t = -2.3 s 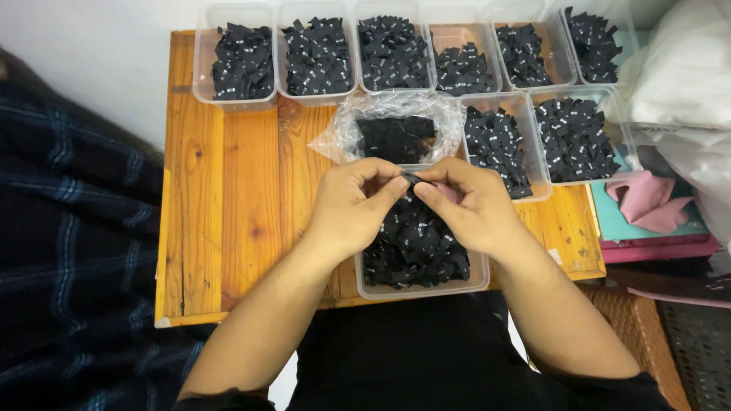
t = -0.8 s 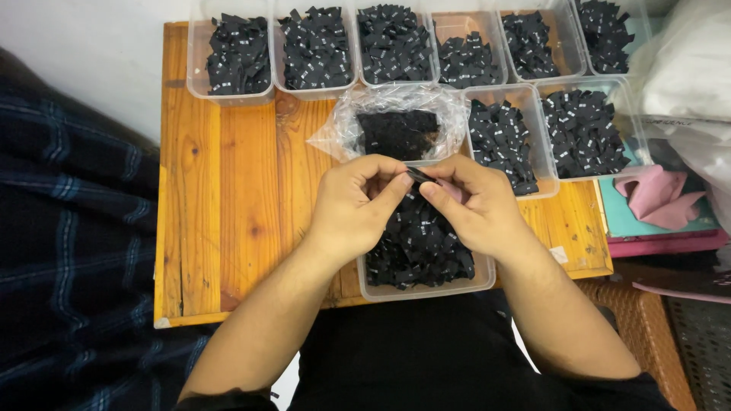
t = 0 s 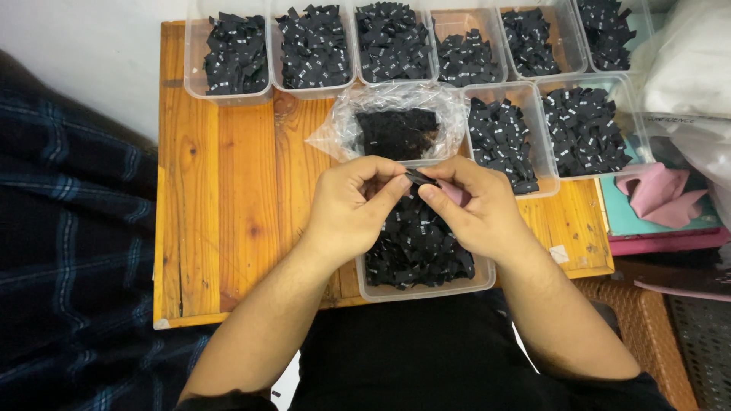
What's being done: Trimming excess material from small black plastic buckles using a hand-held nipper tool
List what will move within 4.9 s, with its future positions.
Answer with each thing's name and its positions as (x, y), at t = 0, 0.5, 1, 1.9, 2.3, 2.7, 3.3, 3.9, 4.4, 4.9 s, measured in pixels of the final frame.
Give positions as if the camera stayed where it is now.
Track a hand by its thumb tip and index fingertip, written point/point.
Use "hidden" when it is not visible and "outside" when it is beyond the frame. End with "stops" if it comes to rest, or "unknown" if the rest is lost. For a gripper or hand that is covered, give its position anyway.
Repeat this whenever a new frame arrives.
right hand: (421, 183)/(422, 174) (441, 172)/(436, 161) (424, 185)/(424, 176) stops

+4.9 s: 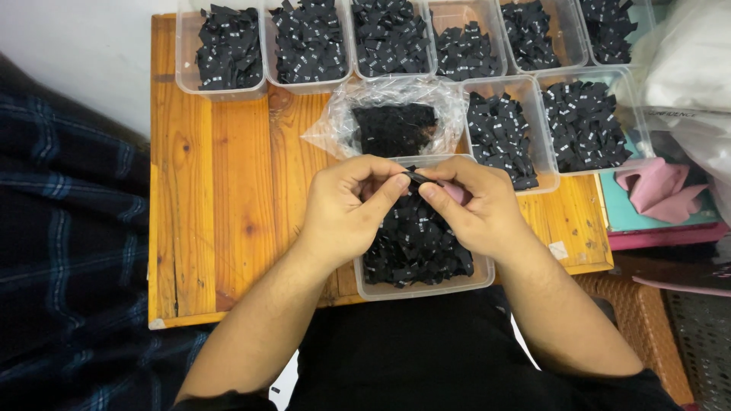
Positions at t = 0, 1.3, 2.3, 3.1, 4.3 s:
pink-handled nipper: (442, 186) (451, 173) (456, 173) (477, 194) (489, 170)
small black tab piece: (407, 172) (402, 164) (402, 159) (313, 102) hidden
left hand: (404, 176)/(408, 174) (402, 173)/(408, 157) (396, 173)/(398, 148) (306, 119)/(296, 111) unknown
right hand: (422, 182)/(422, 175) (440, 167)/(434, 150) (437, 175)/(439, 153) (443, 185)/(441, 171) (450, 164)/(453, 147)

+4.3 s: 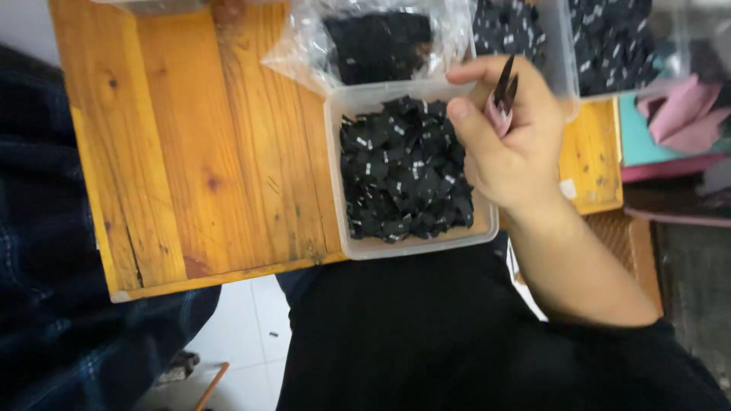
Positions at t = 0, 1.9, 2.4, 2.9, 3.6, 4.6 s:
pink-handled nipper: (500, 106) (419, 100) (423, 93) (426, 93) (482, 95) (502, 142)
small black tab piece: hidden hidden (394, 104) (395, 102) (434, 93) (450, 145)
right hand: (451, 100)/(455, 77) (408, 106)/(392, 71) (412, 106)/(406, 73) (411, 100)/(420, 87) (436, 97)/(458, 96) (441, 155)/(458, 138)

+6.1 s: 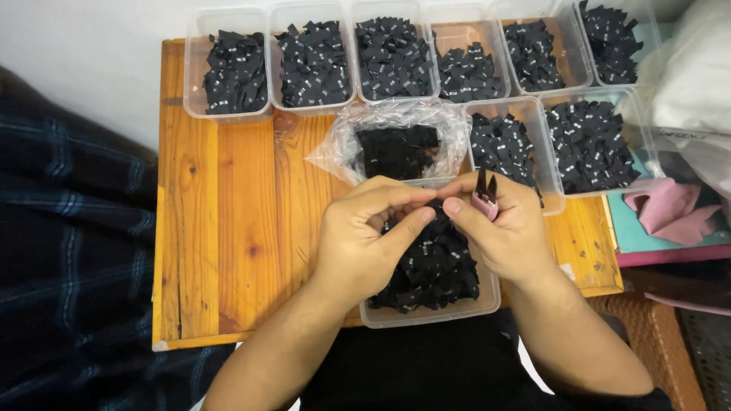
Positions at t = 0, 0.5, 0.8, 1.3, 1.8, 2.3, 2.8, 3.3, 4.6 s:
pink-handled nipper: (484, 201) (479, 199) (480, 197) (445, 187) (428, 190) (429, 192) (429, 191) (433, 186) (480, 187)
small black tab piece: (436, 202) (428, 196) (424, 188) (407, 166) (404, 172) (405, 172) (405, 172) (407, 170) (430, 182)
left hand: (433, 209)/(432, 191) (422, 201)/(424, 186) (420, 188)/(424, 173) (402, 169)/(409, 173) (402, 174)/(413, 177) (403, 177)/(413, 180) (402, 175)/(412, 178) (404, 174)/(410, 170) (420, 189)/(415, 176)
right hand: (446, 201)/(443, 192) (433, 199)/(438, 190) (440, 193)/(442, 184) (450, 192)/(422, 195) (429, 191)/(418, 198) (430, 192)/(423, 201) (431, 191)/(424, 201) (437, 186)/(426, 207) (436, 193)/(438, 175)

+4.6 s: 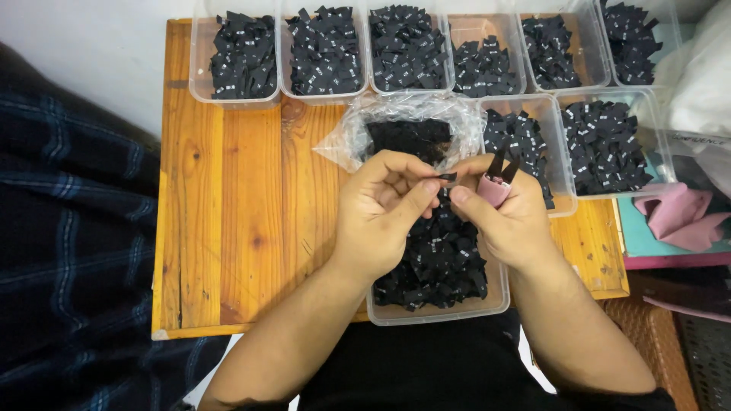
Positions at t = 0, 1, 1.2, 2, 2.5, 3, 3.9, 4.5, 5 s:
pink-handled nipper: (496, 184) (562, 187) (619, 160) (464, 47) (485, 57) (440, 55) (363, 60) (498, 171) (426, 232)
small black tab piece: (447, 177) (491, 176) (558, 147) (494, 80) (463, 47) hidden hidden hidden hidden
left hand: (436, 183)/(432, 170) (422, 175)/(422, 166) (438, 185)/(436, 172) (380, 139)/(380, 139) (380, 141)/(379, 139) (368, 139)/(372, 138) (297, 104)/(299, 98) (403, 169)/(407, 163) (336, 128)/(340, 116)
right hand: (451, 189)/(452, 170) (506, 177)/(507, 172) (565, 150)/(566, 153) (440, 65)/(449, 71) (462, 75)/(464, 68) (420, 85)/(449, 85) (352, 73)/(340, 47) (469, 172)/(446, 159) (429, 239)/(404, 219)

